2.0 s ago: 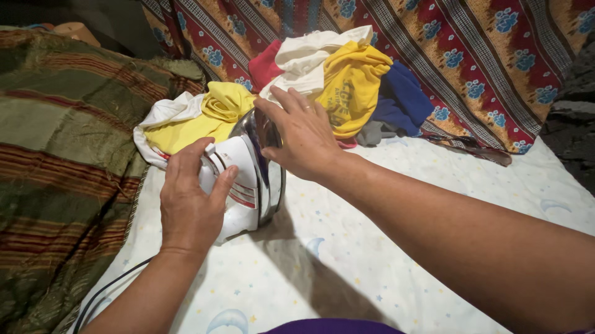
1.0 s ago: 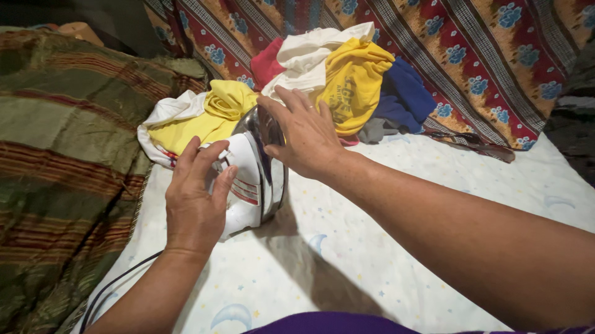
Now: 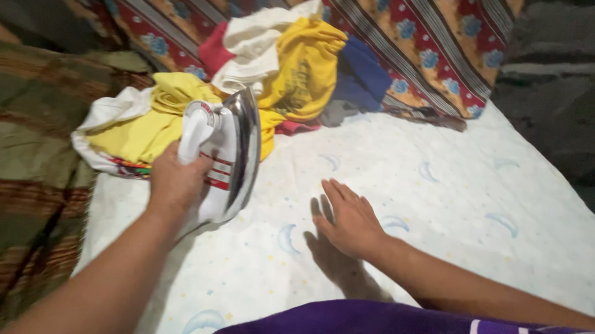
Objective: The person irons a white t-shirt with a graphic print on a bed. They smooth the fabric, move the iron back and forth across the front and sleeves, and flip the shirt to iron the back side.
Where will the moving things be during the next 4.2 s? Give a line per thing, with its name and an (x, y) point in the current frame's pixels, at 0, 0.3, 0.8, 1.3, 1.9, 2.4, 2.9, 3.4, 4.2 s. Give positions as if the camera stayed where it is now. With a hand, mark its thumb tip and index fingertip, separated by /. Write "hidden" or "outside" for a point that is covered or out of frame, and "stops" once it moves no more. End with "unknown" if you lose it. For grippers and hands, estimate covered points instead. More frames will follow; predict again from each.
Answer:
white and chrome clothes iron: (218, 162) (227, 196) (265, 218) (280, 176) (347, 251) (318, 172) (406, 247) (386, 167) (451, 173)
left hand: (210, 159)/(204, 146) (213, 181)/(213, 161) (285, 201)/(256, 192) (295, 158)/(277, 151) (379, 234)/(341, 227) (345, 146)/(309, 152) (440, 231)/(396, 232) (413, 154)/(383, 152) (472, 154)/(453, 147)
right hand: (319, 220)/(328, 182) (346, 239)/(358, 209) (350, 241)/(360, 209) (380, 239)/(398, 210) (444, 271)/(469, 243) (474, 279)/(497, 254) (533, 277)/(556, 260) (539, 277)/(558, 258) (550, 283)/(570, 264)

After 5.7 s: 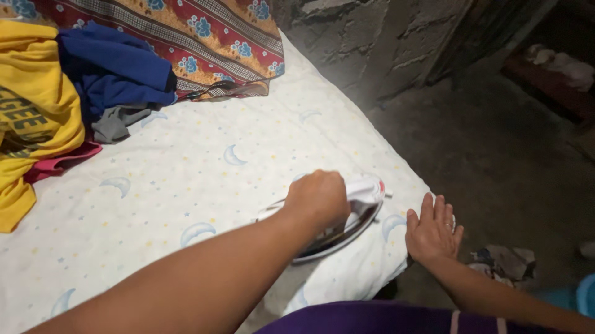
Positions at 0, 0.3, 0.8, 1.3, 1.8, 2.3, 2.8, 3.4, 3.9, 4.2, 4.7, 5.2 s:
white and chrome clothes iron: (333, 218) (286, 263) outside outside (70, 272) (73, 228) outside outside outside outside outside (114, 307)
left hand: (337, 206)/(333, 202) (291, 256)/(287, 242) outside outside (49, 250)/(38, 245) (57, 204)/(45, 216) outside outside outside outside outside (111, 280)/(101, 277)
right hand: (409, 211)/(431, 193) (406, 205)/(429, 184) (229, 220)/(236, 184) (228, 231)/(230, 195) (225, 234)/(226, 197) (226, 233)/(228, 196) (216, 237)/(220, 199) (212, 237)/(215, 200) (215, 235)/(218, 200) (224, 237)/(227, 201) (297, 236)/(304, 201) (354, 226)/(368, 196)

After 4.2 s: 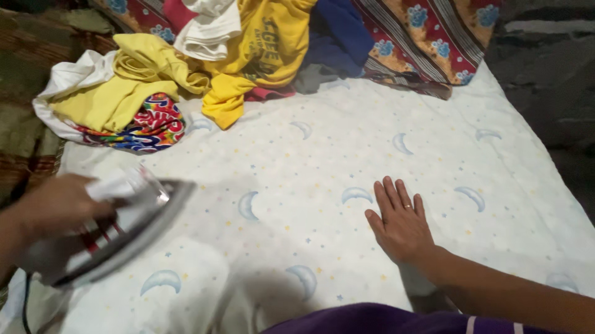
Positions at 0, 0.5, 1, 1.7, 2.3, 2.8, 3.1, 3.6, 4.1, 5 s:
white and chrome clothes iron: (104, 227) (325, 294) (294, 222) (362, 128) (422, 156) (365, 149) (309, 132) (281, 174) (241, 155) (269, 277)
left hand: (114, 211)/(108, 208) (324, 293)/(343, 278) (303, 202)/(291, 196) (377, 101)/(358, 92) (442, 135)/(425, 126) (379, 124)/(358, 116) (315, 104)/(295, 98) (266, 172)/(268, 158) (240, 124)/(218, 128) (262, 258)/(252, 255)
right hand: (370, 212)/(381, 183) (436, 243)/(453, 215) (496, 264)/(523, 242) (514, 261)/(539, 238) (528, 257)/(551, 235) (526, 257)/(549, 234) (520, 252)/(544, 232) (511, 247)/(536, 228) (421, 222)/(433, 194) (415, 225)/(429, 196)

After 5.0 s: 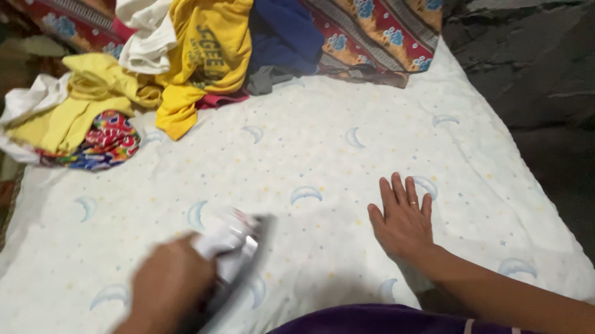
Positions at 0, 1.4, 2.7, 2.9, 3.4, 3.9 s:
white and chrome clothes iron: (221, 269) (19, 233) (230, 247) (135, 257) outside outside
left hand: (212, 251)/(206, 249) (16, 212)/outside (240, 237)/(242, 230) (131, 238)/(135, 230) outside outside
right hand: (372, 209)/(386, 179) (248, 197)/(261, 166) (380, 215)/(393, 189) (363, 204)/(381, 181) (250, 199)/(255, 170) (227, 205)/(227, 175)

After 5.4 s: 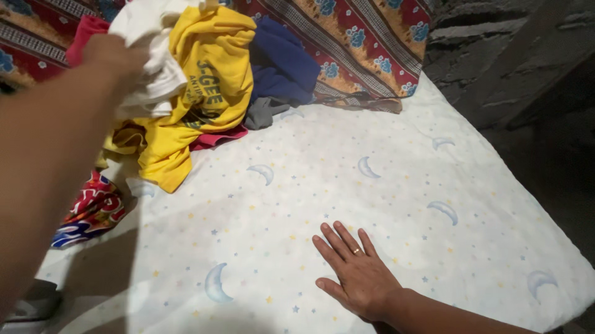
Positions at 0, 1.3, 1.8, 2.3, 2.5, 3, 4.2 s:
white t-shirt with orange headdress print: (149, 58) (280, 248) (298, 231) (284, 136) (302, 195) (309, 228) (288, 218)
left hand: (118, 36)/(93, 35) (238, 223)/(254, 233) (238, 296)/(208, 292) outside (121, 234)/(108, 228) (195, 290)/(175, 271) (152, 295)/(102, 311)
right hand: (318, 280)/(317, 238) (372, 196)/(345, 217) (376, 201)/(374, 213) (507, 88)/(468, 82) (468, 148)/(436, 150) (414, 253)/(410, 250) (438, 231)/(437, 239)

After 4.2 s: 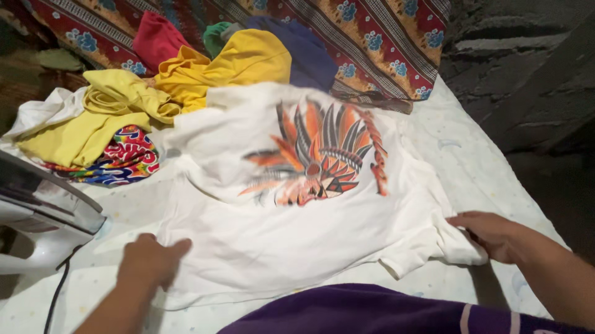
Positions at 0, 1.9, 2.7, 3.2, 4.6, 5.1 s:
white and chrome clothes iron: (41, 218) (41, 218) (41, 218) (41, 218) (41, 218) (31, 197)
white t-shirt with orange headdress print: (307, 195) (313, 195) (317, 202) (318, 198) (327, 203) (327, 203)
left hand: (191, 241)/(153, 249) (262, 200)/(251, 169) (173, 295)/(158, 297) (203, 225)/(205, 223) (51, 296)/outside (34, 205)/(21, 195)
right hand: (448, 219)/(448, 229) (381, 169)/(390, 147) (375, 274)/(375, 244) (358, 268)/(350, 246) (299, 267)/(292, 235) (305, 259)/(309, 219)

